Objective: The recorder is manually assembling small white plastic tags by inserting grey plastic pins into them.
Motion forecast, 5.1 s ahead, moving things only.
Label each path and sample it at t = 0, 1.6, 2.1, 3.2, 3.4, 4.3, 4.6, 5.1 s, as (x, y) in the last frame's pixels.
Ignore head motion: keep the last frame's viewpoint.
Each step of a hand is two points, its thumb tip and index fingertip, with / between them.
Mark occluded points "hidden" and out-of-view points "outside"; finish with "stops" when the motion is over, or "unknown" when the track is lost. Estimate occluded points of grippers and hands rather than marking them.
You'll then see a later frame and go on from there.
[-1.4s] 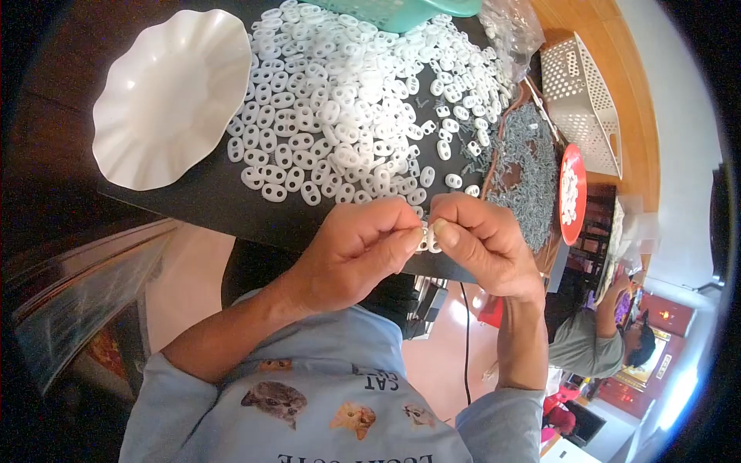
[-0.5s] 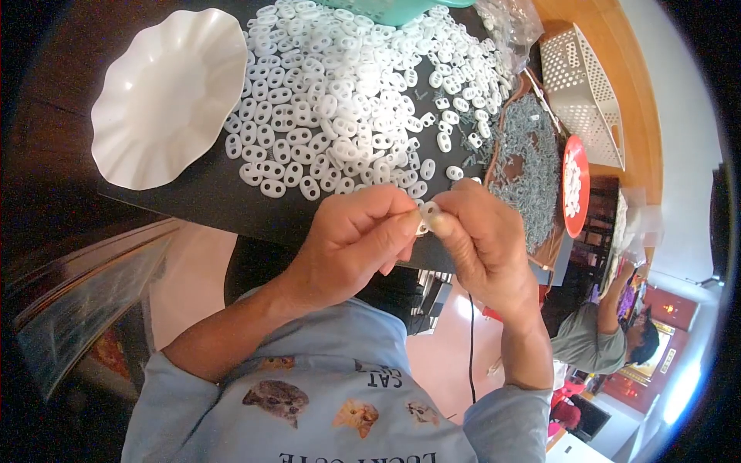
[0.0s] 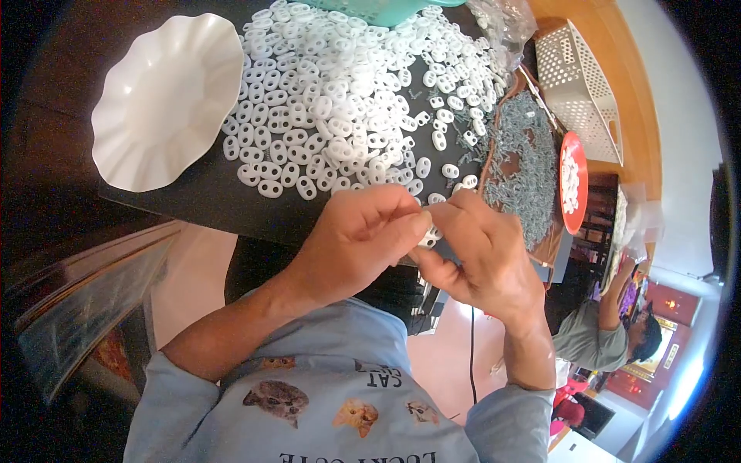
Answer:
white oval plastic tag shell: (432, 234) (434, 239) (432, 239) (432, 242) (426, 245) (424, 254) stops
small white plastic tag insert: (425, 241) (427, 246) (424, 248) (424, 254) (420, 256) stops
left hand: (419, 219)/(417, 240) (421, 226)/(413, 246) (427, 227)/(410, 249) (424, 227)/(408, 254) (419, 230)/(404, 255) (420, 242)/(397, 259) (418, 240)/(396, 260) (413, 245)/(394, 264)
right hand: (421, 246)/(433, 217) (420, 262)/(420, 256) (424, 257)/(421, 263) (412, 265)/(444, 232) (400, 267)/(432, 229) (404, 269)/(428, 242) (404, 266)/(428, 239) (400, 273)/(419, 243)

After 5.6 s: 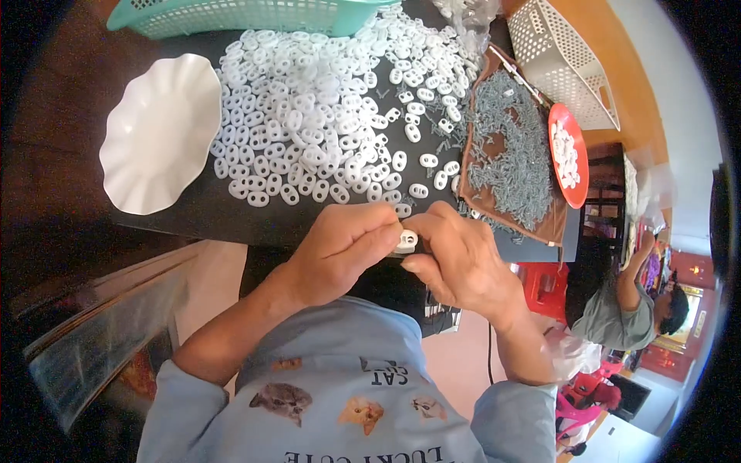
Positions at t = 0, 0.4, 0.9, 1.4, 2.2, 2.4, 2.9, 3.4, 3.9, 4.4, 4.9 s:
white oval plastic tag shell: (406, 240) (440, 231) hidden hidden hidden hidden hidden hidden hidden hidden hidden
small white plastic tag insert: hidden hidden hidden hidden (417, 191) (403, 237) (408, 259) (419, 246) (411, 244) stops
left hand: (395, 231)/(382, 253) (396, 230)/(381, 253) (398, 241)/(383, 255) (406, 238)/(388, 255) (403, 250)/(396, 238) (402, 248)/(403, 228) (407, 260)/(392, 262) (411, 248)/(402, 256) (407, 241)/(400, 253) stops
right hand: (402, 263)/(416, 229) (450, 233)/(458, 222) (551, 160)/(548, 160) (434, 129)/(432, 119) (426, 187)/(431, 188) (413, 230)/(414, 237) (421, 259)/(416, 266) (509, 188)/(510, 177) (503, 129)/(501, 118) (503, 161)/(504, 151) (502, 130)/(503, 125)

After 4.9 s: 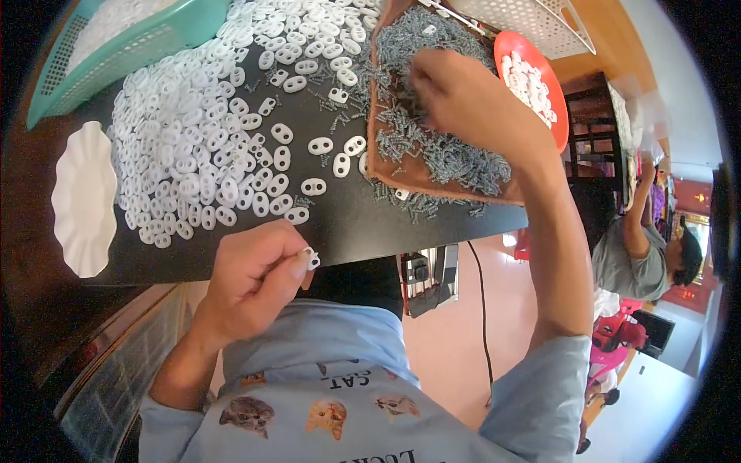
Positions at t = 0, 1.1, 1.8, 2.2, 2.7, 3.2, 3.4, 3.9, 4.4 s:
small white plastic tag insert: (310, 259) (312, 258) (297, 250) (291, 230) (280, 232) (290, 233) (289, 237) (286, 244) (288, 244)
small grey pin: hidden hidden hidden (307, 215) (299, 222) (288, 219) (284, 224) (282, 234) (283, 233)
left hand: (301, 257)/(301, 269) (303, 259)/(299, 266) (285, 251)/(299, 256) (271, 229)/(304, 216) (261, 232)/(285, 241) (279, 239)/(291, 245) (278, 241)/(288, 248) (274, 245)/(285, 255) (274, 246)/(279, 262)
right hand: (422, 80)/(425, 73) (446, 122)/(451, 117) (443, 134)/(443, 127) (339, 213)/(326, 205) (313, 226)/(315, 213) (293, 223)/(308, 223) (289, 228)/(306, 230) (290, 231)/(299, 232) (290, 235)/(296, 231)

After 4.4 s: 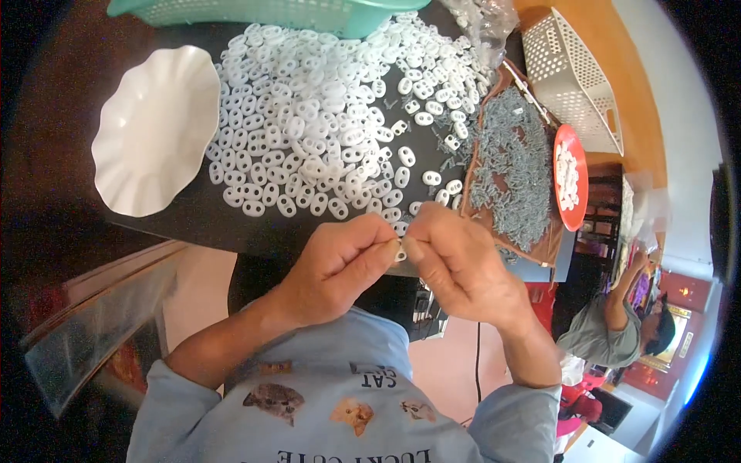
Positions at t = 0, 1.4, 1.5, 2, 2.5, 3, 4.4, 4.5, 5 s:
small white plastic tag insert: (399, 251) (389, 247) (391, 246) (385, 240) (392, 247) (416, 273) (426, 261) (431, 260) (425, 259)
white oval plastic tag shell: (406, 155) (400, 155) (400, 156) (392, 227) (408, 239) (450, 267) (444, 253) (443, 258) (438, 254)
small grey pin: (402, 241) hidden hidden hidden hidden (429, 268) (433, 256) hidden hidden
left hand: (390, 250)/(382, 264) (379, 245)/(379, 257) (379, 245)/(380, 257) (370, 235)/(382, 248) (374, 240)/(391, 252) (407, 268)/(409, 282) (422, 258)/(421, 271) (425, 259)/(425, 272) (421, 260)/(416, 276)
right hand: (413, 245)/(417, 243) (411, 158)/(421, 148) (408, 155)/(419, 147) (401, 228)/(397, 210) (412, 255)/(404, 233) (453, 258)/(453, 261) (445, 246)/(454, 248) (444, 248)/(454, 251) (442, 243)/(445, 252)

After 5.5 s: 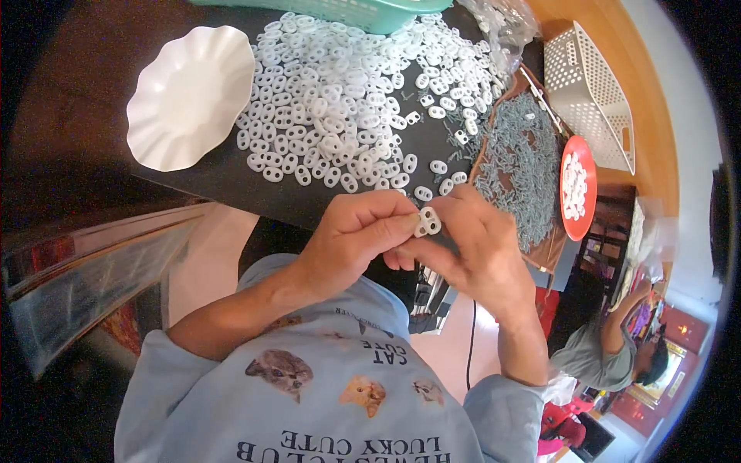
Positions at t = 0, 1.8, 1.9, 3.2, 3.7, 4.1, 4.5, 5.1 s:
small white plastic tag insert: (420, 226) (431, 233) stops
left hand: (413, 220)/(420, 235) (431, 221)/(424, 239) stops
right hand: (417, 245)/(435, 217) (431, 247)/(447, 230) (432, 247)/(448, 233) (431, 250)/(432, 244) (430, 250)/(429, 243) (434, 249)/(434, 247) (434, 246)/(435, 242) (438, 250)/(450, 241)

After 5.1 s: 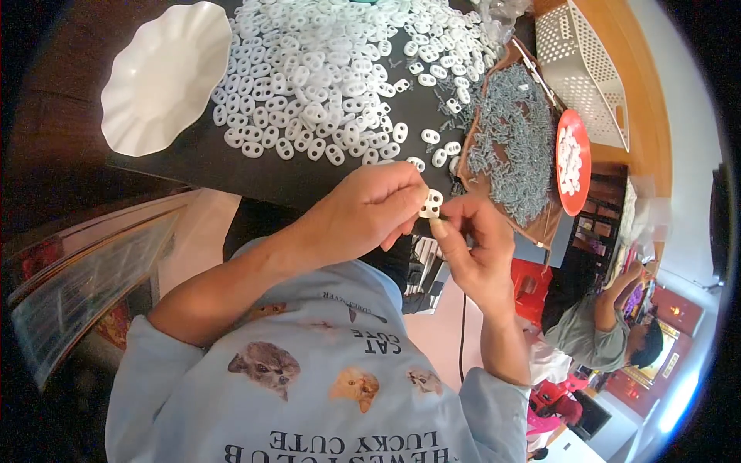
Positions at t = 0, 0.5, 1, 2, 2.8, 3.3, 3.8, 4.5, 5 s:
small white plastic tag insert: (427, 210) (427, 228) (420, 235) hidden (431, 227) hidden hidden hidden hidden
white oval plastic tag shell: (434, 200) (433, 223) (425, 229) (423, 238) (437, 219) hidden hidden hidden hidden
left hand: (427, 195)/(416, 217) (427, 211)/(413, 230) (417, 221)/(398, 234) (416, 231)/(393, 244) (433, 209)/(416, 226) (409, 213)/(390, 218) (405, 215)/(384, 218) (410, 217)/(393, 223) (416, 223)/(398, 225)
right hand: (433, 225)/(445, 214) (414, 237)/(434, 206) (407, 258)/(428, 215) (404, 251)/(423, 220) (448, 221)/(446, 228) (576, 175)/(564, 183) (578, 172)/(570, 175) (441, 103)/(435, 83) (427, 85)/(418, 66)

